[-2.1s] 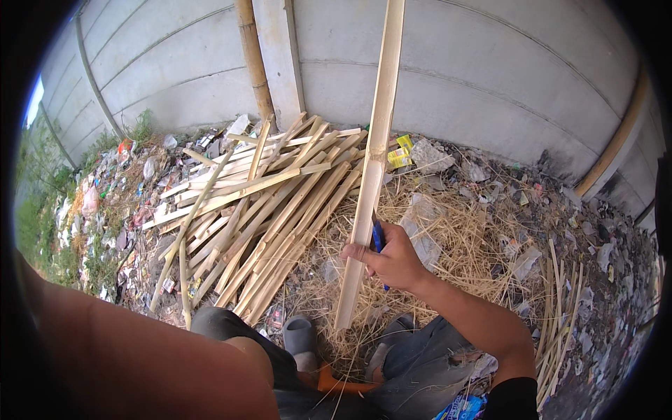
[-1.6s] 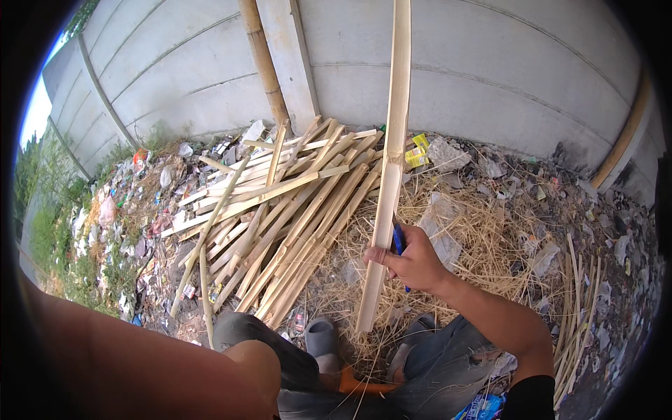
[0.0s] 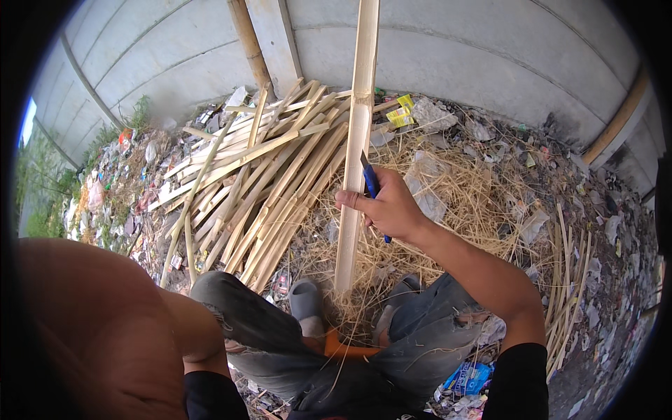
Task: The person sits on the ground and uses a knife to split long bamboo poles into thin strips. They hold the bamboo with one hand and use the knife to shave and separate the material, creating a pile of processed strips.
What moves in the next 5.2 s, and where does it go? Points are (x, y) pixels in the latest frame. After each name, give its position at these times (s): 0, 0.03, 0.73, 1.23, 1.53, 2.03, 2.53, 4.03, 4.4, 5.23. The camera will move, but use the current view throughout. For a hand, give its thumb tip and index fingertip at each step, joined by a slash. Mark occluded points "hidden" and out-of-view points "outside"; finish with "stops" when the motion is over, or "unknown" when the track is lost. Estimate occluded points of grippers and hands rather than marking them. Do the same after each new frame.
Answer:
long split bamboo strip: (361, 103) (360, 102) (328, 108) (283, 149) (302, 167) (316, 166) (302, 152) (274, 142) (289, 141) (296, 158)
blue-handled utility knife: (372, 186) (370, 186) (359, 197) (342, 218) (342, 198) (340, 216) (336, 186) (334, 211) (319, 253) (318, 224)
right hand: (336, 193)/(352, 201) (335, 194)/(351, 202) (329, 217)/(356, 214) (325, 227)/(345, 220) (330, 201)/(345, 203) (326, 242)/(346, 241) (323, 192)/(339, 193) (318, 227)/(340, 220) (312, 256)/(335, 245) (313, 249)/(333, 242)

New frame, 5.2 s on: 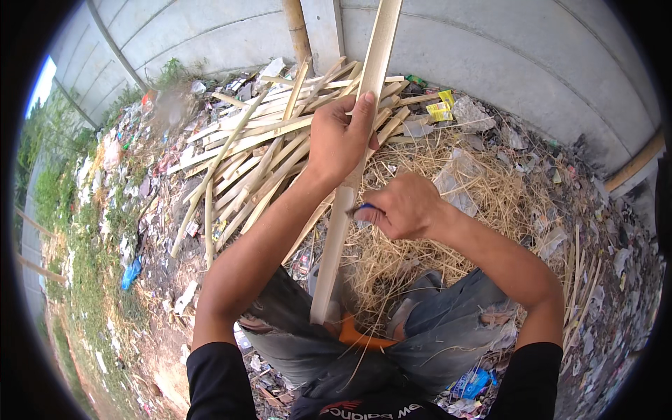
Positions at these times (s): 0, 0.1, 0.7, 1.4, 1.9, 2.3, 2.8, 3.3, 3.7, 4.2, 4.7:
long split bamboo strip: (360, 136) (339, 90) (339, 121) (345, 123) (287, 92) (312, 111) (275, 76) (333, 109) (279, 85) (315, 110) (212, 99)
blue-handled utility knife: (366, 209) (367, 210) (368, 219) (380, 202) (365, 290) (369, 197) (352, 312) (357, 195) (368, 248) (353, 198) (408, 178)
left hand: (368, 81)/(371, 108) (331, 36)/(346, 62) (336, 65)/(349, 92) (349, 78)/(355, 92) (278, 32)/(289, 40) (308, 55)/(322, 67) (264, 27)/(280, 35) (340, 57)/(346, 78) (273, 32)/(285, 46) (315, 55)/(325, 72) (183, 46)/(203, 48)
right hand: (359, 235)/(378, 229) (357, 276)/(373, 268) (349, 228)/(365, 226) (372, 206)/(383, 204) (358, 292)/(372, 280) (355, 207)/(373, 202) (349, 313)/(365, 300) (349, 203)/(367, 199) (363, 256)/(380, 247) (341, 205)/(361, 207) (397, 201)/(412, 189)

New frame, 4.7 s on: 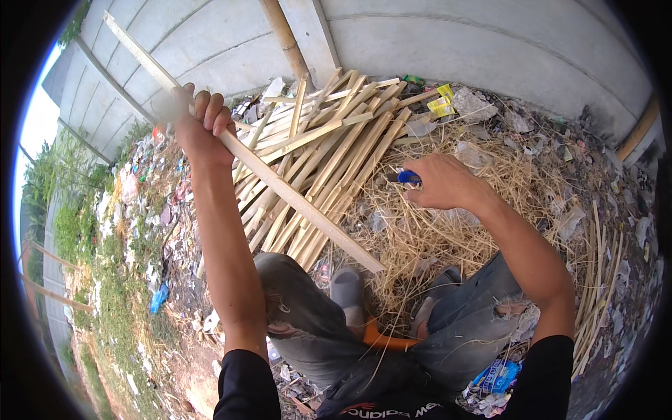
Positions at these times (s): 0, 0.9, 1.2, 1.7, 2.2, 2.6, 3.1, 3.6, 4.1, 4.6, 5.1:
long split bamboo strip: (215, 128) (313, 316) (310, 317) (361, 325) (380, 364) stops
blue-handled utility knife: (407, 177) (412, 186) (409, 189) (479, 241) (576, 289) (555, 382) (602, 368) (608, 375) hidden hidden hidden
left hand: (180, 87)/(197, 86) (385, 357)/(392, 330) (307, 305)/(276, 259) (196, 374)/(86, 266) (165, 363)/(85, 248) (207, 291)/(169, 214) (225, 256)/(201, 195) (239, 240)/(223, 186) (233, 245)/(222, 195) (236, 247)/(229, 204) (232, 247)/(230, 208)
right hand: (399, 201)/(414, 188) (419, 189)/(414, 187) (414, 193)/(409, 190) (482, 250)/(477, 244) (529, 327)/(524, 298) outside outside (545, 402)/(518, 401) (545, 393)/(516, 390) (520, 418)/(489, 411) outside/(348, 414)

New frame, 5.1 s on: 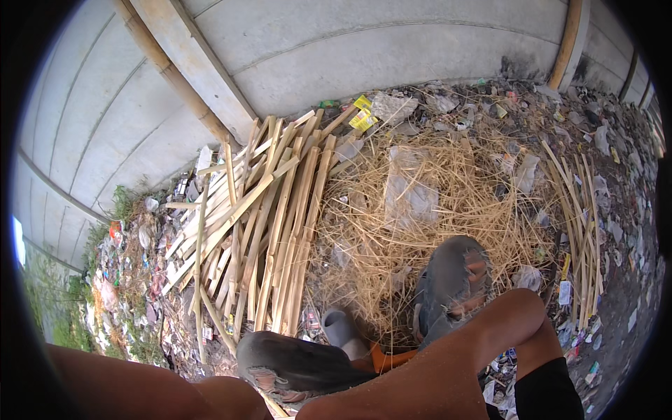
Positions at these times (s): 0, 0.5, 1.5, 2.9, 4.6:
blue-handled utility knife: hidden (538, 415) (531, 414) (431, 272) (444, 265)
left hand: (207, 357)/(192, 325) (199, 363)/(188, 333) (187, 365)/(186, 340) outside/(199, 415) unknown
right hand: outside outside outside (400, 268)/(386, 276) (407, 268)/(388, 266)

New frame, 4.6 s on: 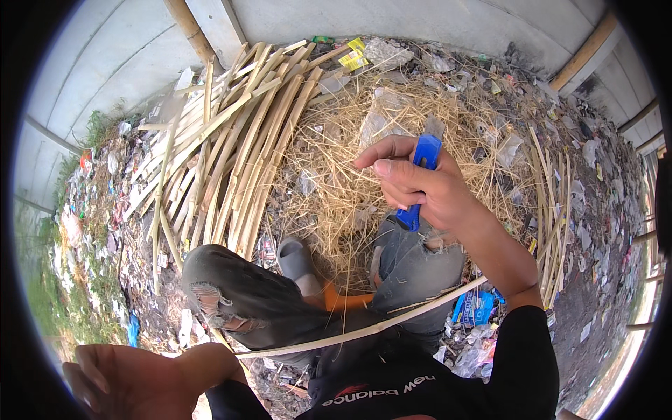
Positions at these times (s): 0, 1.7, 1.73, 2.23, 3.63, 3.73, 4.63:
long split bamboo strip: (362, 333) (267, 218) (268, 217) (287, 232) (278, 232) (284, 231) (282, 221)
blue-handled utility knife: (421, 173) (301, 127) (301, 136) (327, 105) (302, 172) (323, 119) (324, 136)
right hand: (380, 167)/(358, 165) (297, 138)/(309, 137) (297, 145)/(309, 141) (316, 117)/(337, 120) (298, 163)/(326, 171) (301, 156)/(328, 167) (316, 141)/(343, 154)

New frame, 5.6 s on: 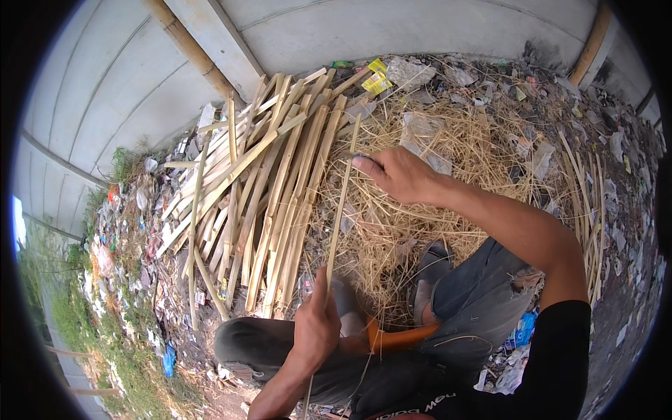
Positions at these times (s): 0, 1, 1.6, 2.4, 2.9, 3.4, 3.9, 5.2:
long split bamboo strip: (329, 281) (332, 278) (336, 289) (341, 286) (344, 287) (338, 286) stops
blue-handled utility knife: (362, 159) (354, 205) (380, 138) (432, 87) (403, 140) (371, 164) (359, 185) (355, 246)
left hand: (331, 297)/(323, 269) (336, 281)/(350, 279) (344, 295)/(352, 289) (351, 299)/(352, 288) (350, 300)/(345, 269) (344, 293)/(337, 264) (342, 290)/(339, 265) (345, 282)/(350, 274)
right hand: (355, 163)/(386, 181) (354, 212)/(376, 201) (371, 146)/(393, 147) (427, 86)/(441, 111) (395, 141)/(405, 148) (364, 177)/(376, 186) (352, 201)/(364, 209) (340, 263)/(367, 255)

